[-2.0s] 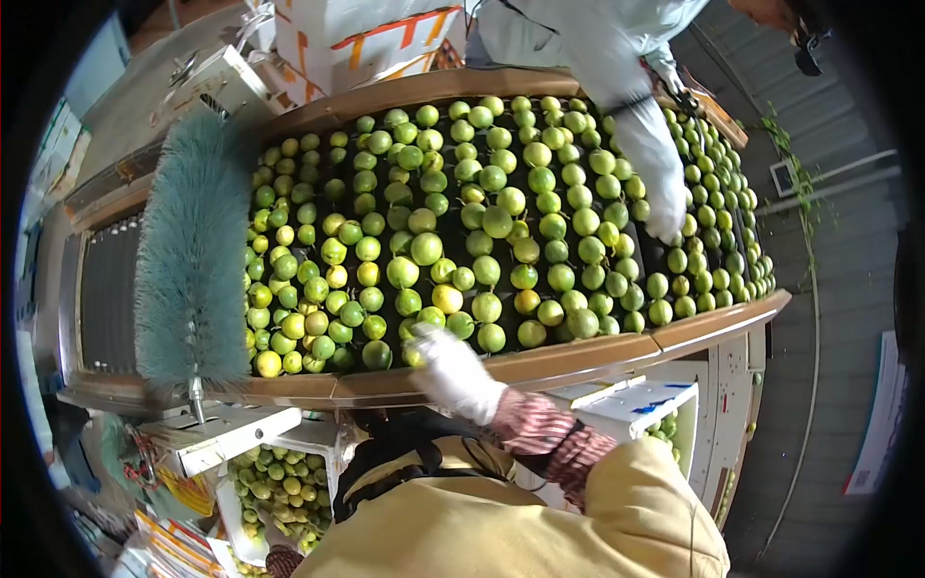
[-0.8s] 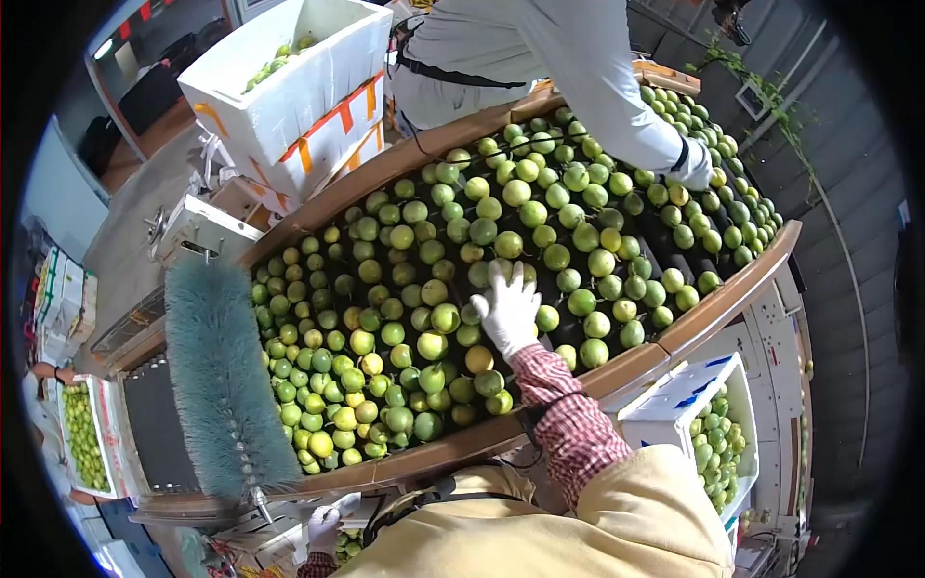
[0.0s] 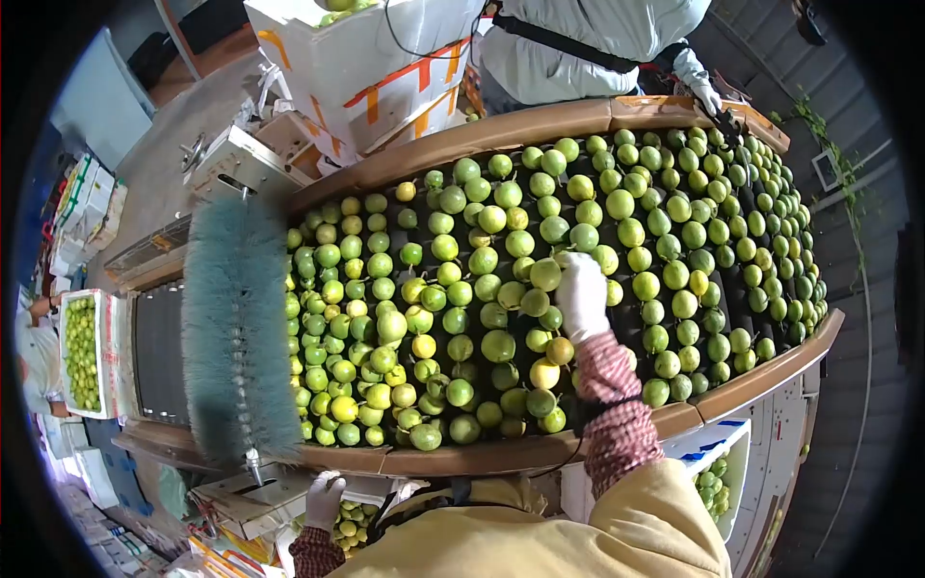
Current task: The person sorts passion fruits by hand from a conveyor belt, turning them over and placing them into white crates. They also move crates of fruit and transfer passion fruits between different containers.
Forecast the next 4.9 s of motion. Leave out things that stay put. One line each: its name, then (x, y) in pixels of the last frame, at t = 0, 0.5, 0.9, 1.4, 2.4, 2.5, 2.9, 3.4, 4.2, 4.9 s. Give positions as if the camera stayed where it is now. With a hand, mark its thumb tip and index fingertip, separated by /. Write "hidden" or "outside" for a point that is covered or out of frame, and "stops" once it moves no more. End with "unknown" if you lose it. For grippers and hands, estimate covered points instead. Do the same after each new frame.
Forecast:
dull green passion fruit: (567, 263) (561, 275) (546, 308) (522, 324) (432, 385) (431, 386) (452, 371) (451, 374) (411, 374) (311, 421)
left hand: (341, 482)/(339, 475) (342, 483)/(337, 474) (351, 478)/(340, 463) (351, 477)/(339, 462) (332, 478)/(327, 462) (329, 478)/(326, 463) (325, 479)/(321, 462) (317, 476)/(312, 457) (303, 469)/(297, 450) (287, 445)/(287, 426)
right hand: (561, 276)/(554, 263) (554, 280)/(561, 264) (544, 311)/(554, 292) (519, 333)/(536, 311) (426, 396)/(440, 369) (425, 395)/(440, 371) (438, 383)/(464, 357) (449, 377)/(450, 357) (406, 377)/(414, 358) (318, 431)/(316, 406)

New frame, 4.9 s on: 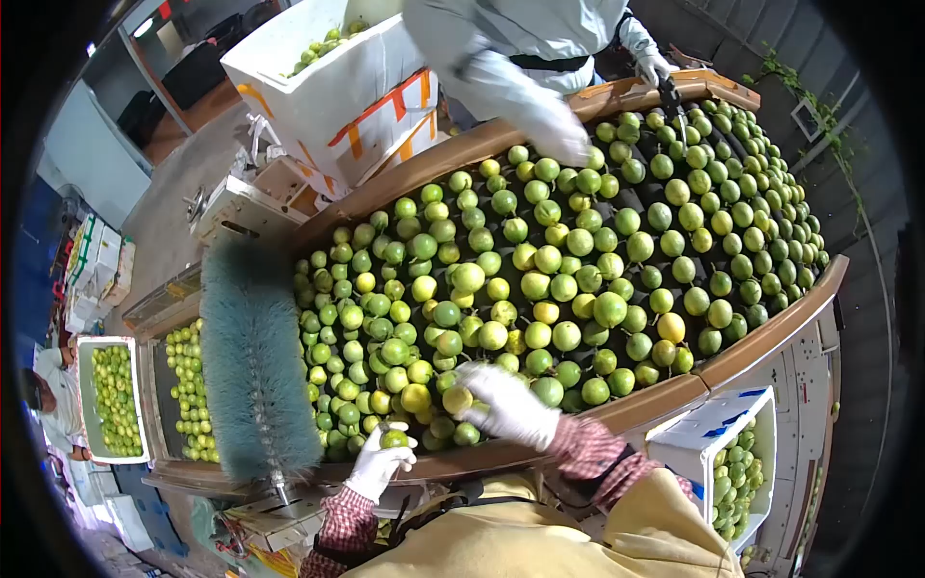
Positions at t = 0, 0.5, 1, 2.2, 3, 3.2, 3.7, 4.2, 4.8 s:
glossy green passion fruit: (393, 439) (381, 498) (372, 483) (365, 477) (368, 433) (338, 438) (322, 548) hidden hidden
pale yellow passion fruit: hidden (545, 313) (525, 340) (361, 449) (327, 432) (302, 440) (303, 560) hidden hidden
spotted yellow passion fruit: hidden hidden hidden (459, 380) (352, 458) (330, 467) (331, 563) hidden hidden
green passion fruit: hidden hidden hidden hidden (498, 406) (506, 398) (496, 452) (361, 444) (337, 410)
left hand: (406, 451)/(401, 428) (391, 506)/(390, 499) (358, 449)/(385, 456) (330, 437)/(385, 438) (307, 411)/(341, 428) (283, 424)/(312, 440) (288, 559)/(311, 546) (314, 502)/(318, 498) (345, 421)/(362, 417)
right hand: (467, 411)/(462, 380) (549, 319)/(550, 302) (510, 354)/(528, 331) (449, 405)/(465, 365) (480, 420)/(496, 390) (498, 405)/(511, 387) (495, 423)/(493, 428) (357, 438)/(368, 418) (337, 443)/(338, 407)

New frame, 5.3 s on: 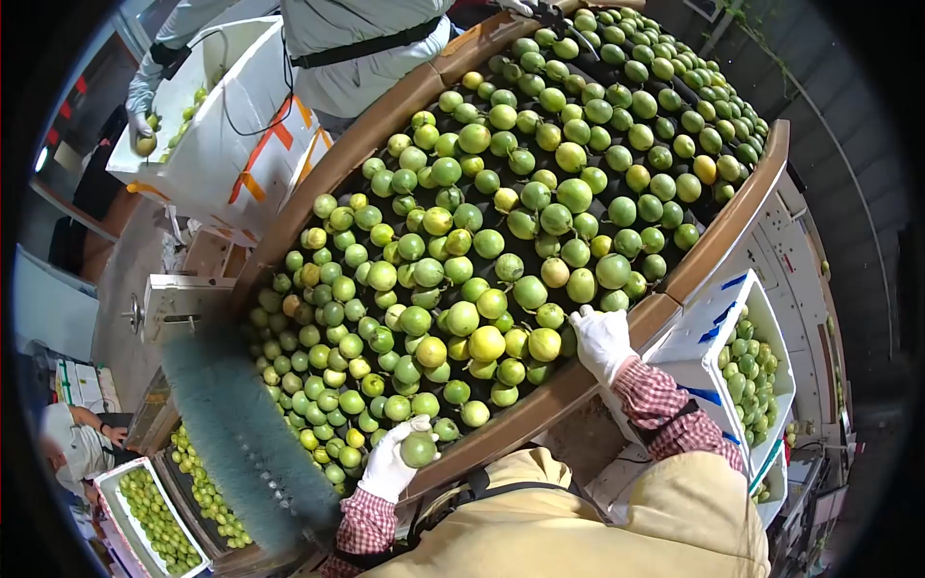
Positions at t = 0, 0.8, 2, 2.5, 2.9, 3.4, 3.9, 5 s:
yellow-green passion fruit: hidden (369, 386) (353, 462) (341, 489) (343, 490) (327, 468) (316, 442) (295, 449)
mottled green passion fruit: hidden hidden (343, 438) (329, 467) (335, 470) (315, 434) (299, 410) (275, 425)
olive passion fruit: hidden hidden hidden hidden (391, 406) (360, 408) (328, 410) (302, 418)
left hand: (408, 426)/(423, 420) (388, 389)/(373, 370) (335, 429)/(351, 422) (314, 458)/(334, 451) (320, 458)/(339, 455) (296, 433)/(334, 418) (270, 401)/(316, 395) (255, 426)/(282, 402)
right hand: (584, 328)/(584, 326) (452, 263)/(442, 237) (411, 236)/(422, 204) (354, 435)/(331, 416) (399, 410)/(385, 378) (426, 320)/(430, 304) (433, 176)/(437, 169) (573, 285)/(572, 247)

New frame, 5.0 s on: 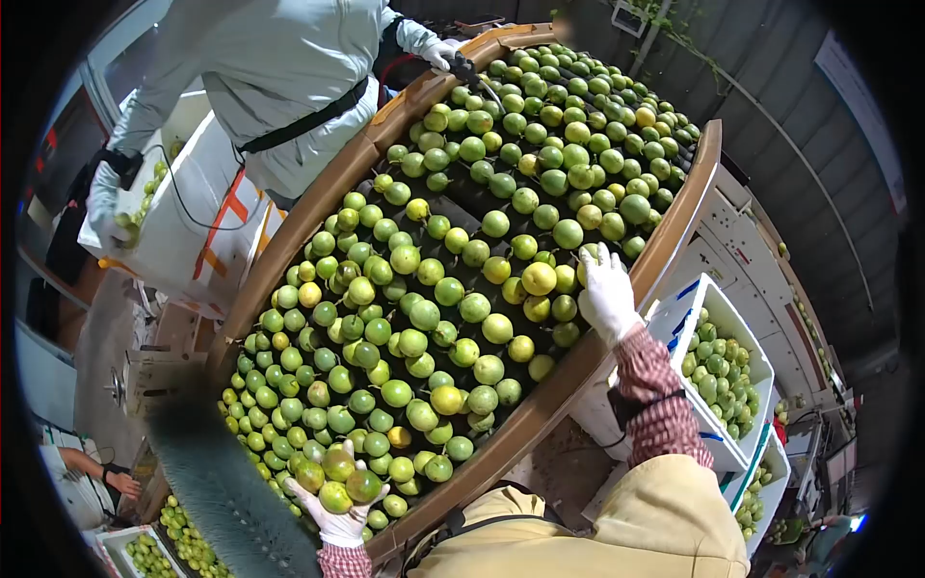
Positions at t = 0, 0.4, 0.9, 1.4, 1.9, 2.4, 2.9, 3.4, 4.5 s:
yellow-green passion fruit: (335, 497) (328, 512) (326, 527) (328, 550) outside outside outside hidden hidden
mottled green passion fruit: (309, 475) (302, 493) (301, 510) (304, 536) (311, 575) outside outside hidden hidden
olive passion fruit: (338, 464) (329, 483) (324, 499) (324, 525) (324, 562) outside outside hidden hidden
reddish green passion fruit: (363, 486) (353, 502) (350, 517) (348, 540) (348, 571) outside outside hidden hidden
dark green passion fruit: hidden (633, 214) (624, 193) (445, 271) hidden hidden hidden hidden hidden
green passion fruit: hidden hidden hidden hidden hidden (361, 425) outside hidden hidden
left hand: (286, 480)/(314, 449) (280, 498)/(306, 468) (277, 516)/(304, 487) (284, 542)/(304, 514) outside/(304, 558) outside outside (366, 571)/(361, 562) (299, 540)/(321, 527)
right hand: (584, 286)/(577, 253) (631, 231)/(633, 213) (622, 213)/(632, 203) (443, 306)/(434, 302) (409, 315)/(406, 304) (371, 438)/(358, 416) outside (395, 577)/(390, 572) (315, 459)/(300, 445)

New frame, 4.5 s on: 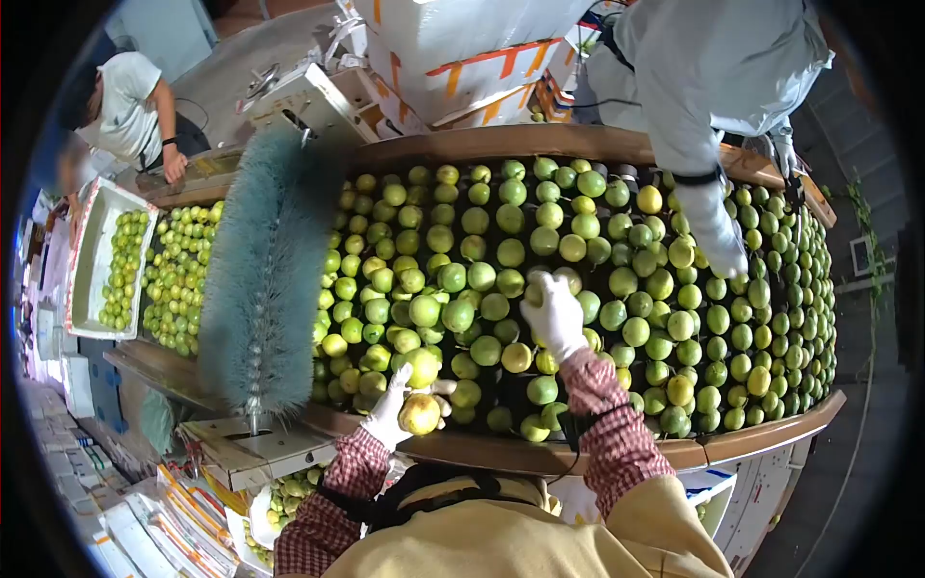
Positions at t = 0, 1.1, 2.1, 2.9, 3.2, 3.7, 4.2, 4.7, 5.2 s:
yellow-brown passion fruit: (419, 413) (336, 472) (319, 446) (297, 452) (289, 429) (270, 466) hidden hidden hidden
light green passion fruit: (419, 367) (330, 437) (314, 411) (289, 420) (282, 396) (263, 435) (236, 498) hidden hidden
pale green passion fruit: hidden (565, 260) (550, 264) (503, 326) (480, 355) (365, 431) (237, 506) hidden hidden
yellowish green passion fruit: hidden hidden hidden hidden (475, 312) (354, 399) (224, 483) hidden hidden
left hand: (400, 359)/(441, 370) (312, 435)/(342, 437) (291, 403)/(328, 412) (268, 412)/(303, 417) (262, 388)/(303, 390) (242, 429)/(278, 432) (231, 505)/(249, 499) (263, 463)/(268, 459) (242, 459)/(245, 454)
right hand: (530, 304)/(536, 277) (571, 241)/(566, 239) (545, 228)/(559, 219) (558, 178)/(557, 170) (482, 309)/(491, 290) (362, 394)/(349, 395) (231, 493)/(234, 477) (347, 414)/(338, 390) (294, 430)/(285, 412)

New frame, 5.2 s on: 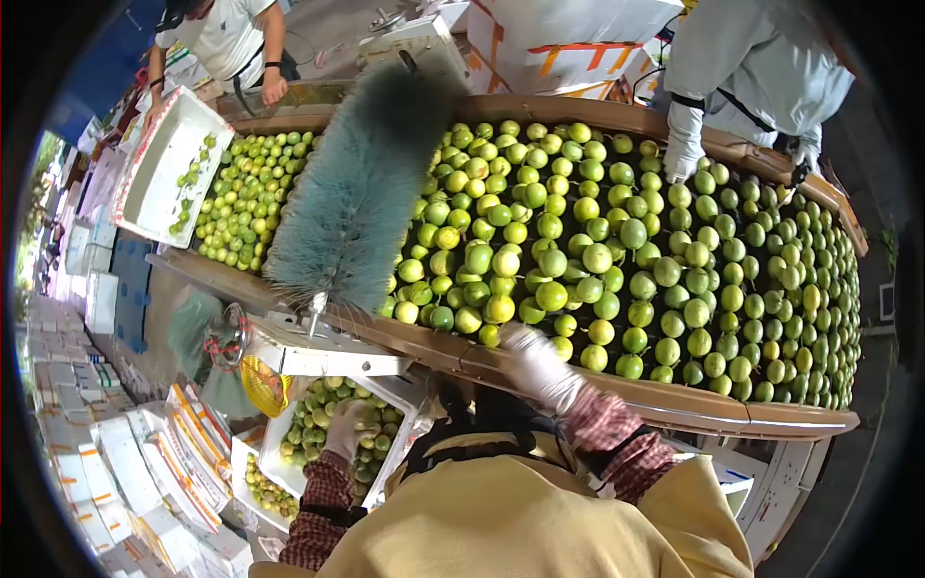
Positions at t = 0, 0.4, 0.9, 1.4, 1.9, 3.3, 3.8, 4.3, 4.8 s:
dull green passion fruit: hidden hidden (615, 306) (607, 365) hidden hidden hidden hidden hidden
yellow-green passion fruit: hidden hidden hidden hidden hidden hidden hidden (326, 371) (341, 343)
left hand: (361, 407)/(359, 402) (372, 389)/(374, 387) (429, 276)/(426, 271) (449, 284)/(444, 271) (425, 279)/(406, 270) (279, 398)/(305, 399) (341, 317)/(351, 320) (336, 375)/(329, 358) (332, 375)/(335, 375)
right hand: (506, 362)/(500, 338) (573, 274)/(575, 267) (613, 310)/(612, 290) (631, 343)/(609, 351) (598, 341)/(596, 336) (448, 216)/(447, 200) (469, 171)/(477, 153) (381, 252)/(377, 243) (362, 218)/(361, 218)

